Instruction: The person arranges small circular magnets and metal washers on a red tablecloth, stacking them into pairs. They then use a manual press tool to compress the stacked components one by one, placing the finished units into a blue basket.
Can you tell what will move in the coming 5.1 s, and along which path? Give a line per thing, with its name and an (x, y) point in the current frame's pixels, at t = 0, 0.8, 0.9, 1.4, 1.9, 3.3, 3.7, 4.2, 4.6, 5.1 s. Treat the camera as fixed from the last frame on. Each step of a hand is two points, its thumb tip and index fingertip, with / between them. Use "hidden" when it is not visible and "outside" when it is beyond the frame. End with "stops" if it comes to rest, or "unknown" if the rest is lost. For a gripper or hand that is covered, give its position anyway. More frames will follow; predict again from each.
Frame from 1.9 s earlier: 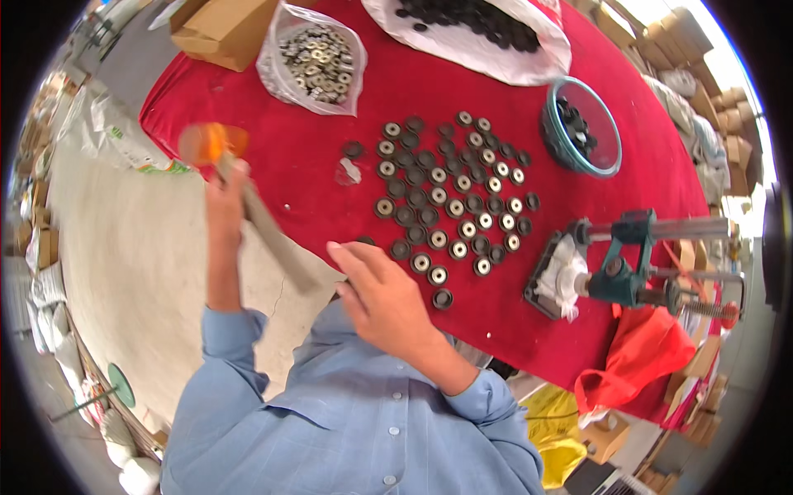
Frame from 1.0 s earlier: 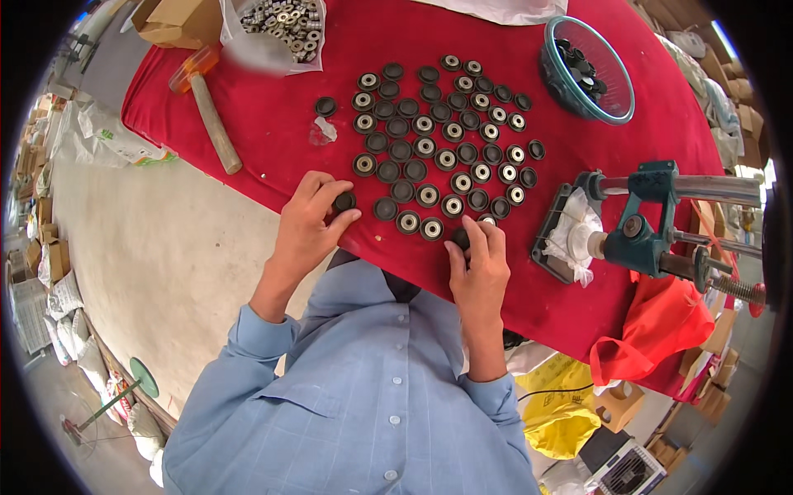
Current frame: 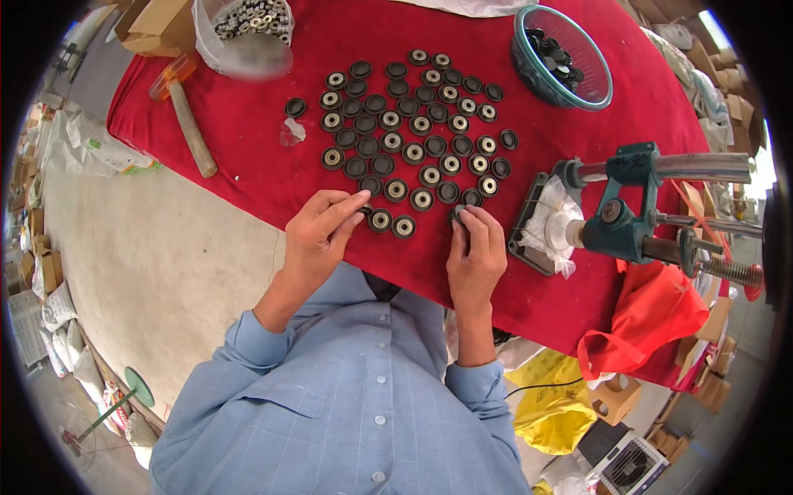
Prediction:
black round cap: (363, 210) (377, 217) (382, 215) (381, 219) stops
black round cap: (471, 198) (471, 198) (471, 198) (471, 197) (474, 202) (404, 228) stops
black round cap: (355, 204) (355, 204) (355, 204) (355, 204) (355, 204) (332, 156) stops
black round cap: (449, 192) (449, 192) (449, 192) (449, 192) (449, 192) (449, 192) (452, 191) (422, 196) stops
left hand: (358, 217)/(367, 192) (371, 227)/(377, 214) (377, 229)/(382, 216) (370, 238)/(382, 226) (367, 240)/(385, 226) (337, 173)/(338, 155) (330, 184)/(339, 163) (359, 208)/(366, 180) (370, 207)/(371, 184) (380, 197)/(380, 181)
right hand: (457, 222)/(463, 211) (455, 253)/(455, 221) (456, 254)/(457, 221) (472, 204)/(477, 185) (467, 205)/(475, 191) (410, 260)/(403, 235) (450, 201)/(460, 180) (431, 202)/(431, 189) (427, 207)/(426, 192) (426, 228)/(426, 203)

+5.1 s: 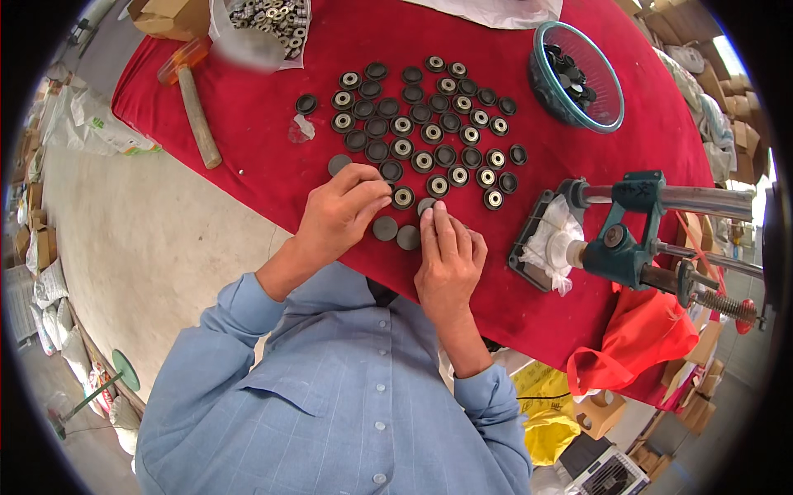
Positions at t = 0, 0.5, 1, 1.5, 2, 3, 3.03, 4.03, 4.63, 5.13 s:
black round cap: (388, 189) (408, 195) stops
black round cap: (507, 182) (507, 182) (507, 182) (515, 185) (493, 195) (495, 201) stops
black round cap: (363, 171) (363, 171) (363, 171) (363, 171) (358, 172) (320, 129) (319, 124) (340, 119) stops
black round cap: (390, 171) (390, 171) (390, 171) (390, 171) (390, 171) (389, 173) (386, 172) (439, 178) (440, 185) (439, 186)
black round cap: (306, 104) (306, 104) (306, 104) (306, 104) (306, 104) (306, 104) (306, 104) (306, 104) (309, 102) (319, 116)
left hand: (386, 202)/(387, 186) (392, 206)/(412, 198) (398, 208)/(412, 194) (387, 238)/(403, 203) (371, 201)/(377, 172) (324, 143)/(325, 122) (322, 135)/(324, 114) (319, 145)/(346, 122) (302, 105)/(303, 86) (324, 125)/(324, 106)
right hand: (429, 236)/(430, 211) (514, 186)/(526, 168) (509, 180)/(517, 167) (515, 185)/(523, 175) (492, 209)/(494, 196) (388, 181)/(399, 164) (387, 181)/(398, 164) (444, 192)/(443, 178) (441, 221)/(438, 190) (471, 165)/(483, 145)

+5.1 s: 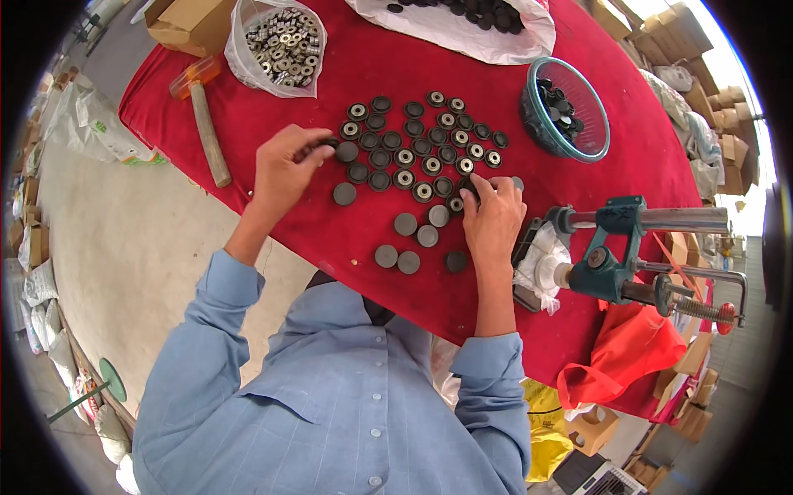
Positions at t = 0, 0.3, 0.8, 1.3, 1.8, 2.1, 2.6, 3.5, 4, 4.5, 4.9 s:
black round cap: (517, 183) (517, 183) (517, 183) (517, 183) (517, 183) (517, 183) (517, 183) (517, 183) (511, 188) (495, 187) (493, 184)
black round cap: (327, 145) (395, 177) (407, 176) (409, 177) (403, 180) stops
black round cap: (467, 188) (475, 192) (462, 203) (455, 203) stops
black round cap: (442, 187) (442, 187) (442, 187) (442, 187) (442, 185) (455, 185) (482, 201) stops
black round cap: (379, 181) hidden hidden hidden (376, 182) (380, 182) (399, 184) (417, 192) (419, 190) (421, 195) (422, 197)
left hand: (331, 154)/(331, 136) (390, 186)/(398, 173) (392, 193)/(406, 183) (390, 197)/(404, 182) (368, 193)/(373, 170) (371, 193)/(380, 172) (387, 193)/(399, 173) (412, 205)/(424, 195) (417, 205)/(428, 191) (394, 213)/(422, 199) (390, 219)/(420, 202)
right hand: (466, 195)/(477, 176) (471, 196)/(481, 182) (465, 210)/(468, 197) (455, 223)/(455, 206) (443, 197)/(453, 183) (455, 189)/(466, 175) (483, 212)/(484, 202) (503, 209)/(511, 190) (505, 194)/(513, 178) (496, 190)/(500, 174) (496, 187)/(498, 172)

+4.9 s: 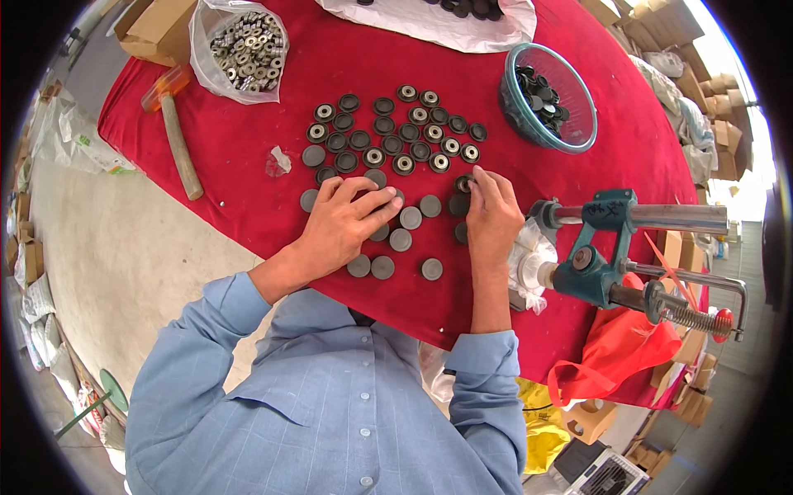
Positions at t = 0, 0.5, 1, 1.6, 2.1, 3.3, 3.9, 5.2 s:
black round cap: (326, 176) (326, 176) (326, 176) (326, 185) (331, 167) (347, 168) stops
black round cap: (420, 151) (420, 151) (420, 151) (420, 151) (420, 151) (403, 165) (405, 168) hidden
left hand: (364, 222)/(394, 202) (366, 218)/(396, 203) (320, 168)/(318, 150) (339, 198)/(331, 176) (342, 177)/(335, 159) (343, 188)/(350, 174) (345, 188)/(354, 173) (342, 183)/(352, 158)
right hand: (475, 183)/(477, 167) (474, 210)/(468, 182) (465, 206)/(465, 181) (370, 203)/(378, 182) (440, 160)/(445, 142) (409, 171)/(410, 158) (418, 202)/(406, 170) (390, 164)/(401, 140)

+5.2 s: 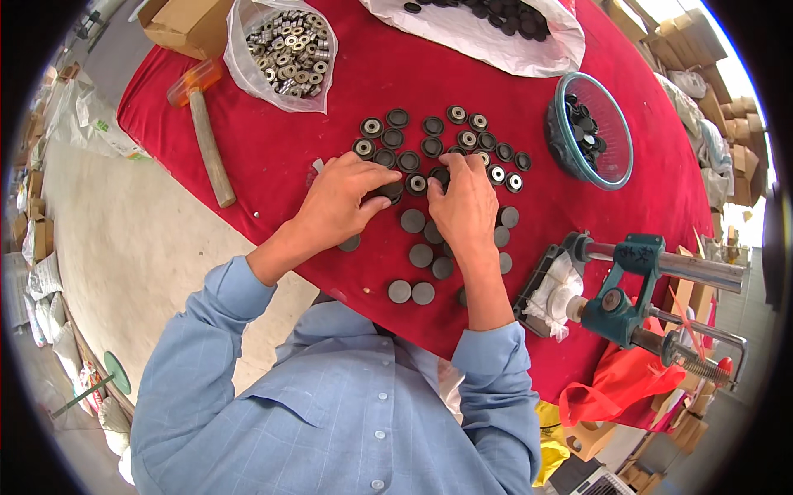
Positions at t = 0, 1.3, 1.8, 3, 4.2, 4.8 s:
black round cap: (439, 178) (414, 179) (416, 184) stops
black round cap: (384, 158) (333, 130) (356, 141) (369, 149) stops
black round cap: hidden hidden hidden (385, 165) (354, 116) (371, 128)
left hand: (384, 201)/(397, 177) (321, 140)/(326, 117) (348, 150)/(361, 132) (364, 181)/(368, 153) (355, 128)/(361, 106) (363, 134)/(374, 116)
right hand: (433, 184)/(446, 161) (420, 189)/(418, 177) (426, 216)/(420, 185) (494, 190)/(502, 178) (484, 212)/(485, 193) (533, 181)/(539, 167)

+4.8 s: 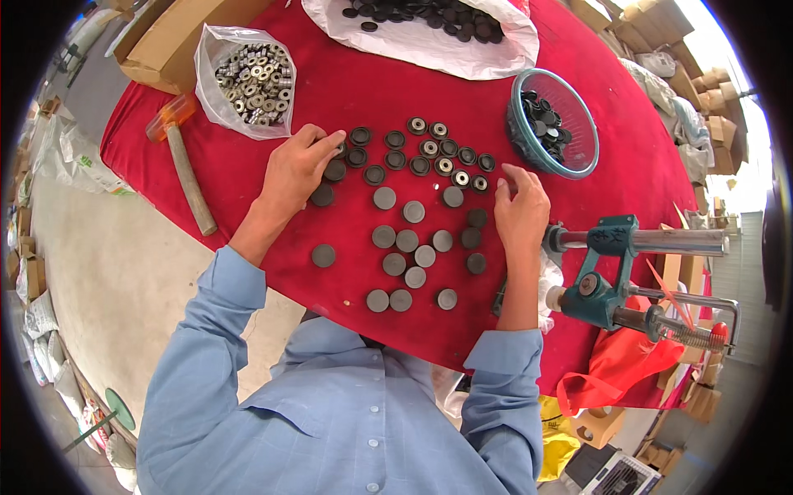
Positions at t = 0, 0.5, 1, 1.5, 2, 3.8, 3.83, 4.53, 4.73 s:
black round cap: (487, 162) (491, 163) (500, 177) (478, 180) stops
left hand: (331, 154)/(339, 135) (330, 157)/(338, 142) (313, 176)/(343, 149) (319, 168)/(341, 150) (368, 179)/(376, 161) (426, 147)/(434, 136) (426, 147)/(434, 136) (422, 154)/(433, 141) (424, 159)/(433, 143)
right hand: (500, 180)/(505, 166) (491, 166)/(497, 154) (501, 180)/(505, 167) (485, 194)/(483, 180) (486, 207)/(486, 177) (462, 198)/(459, 180) (462, 198)/(460, 179) (458, 215)/(456, 183) (456, 213)/(456, 183)

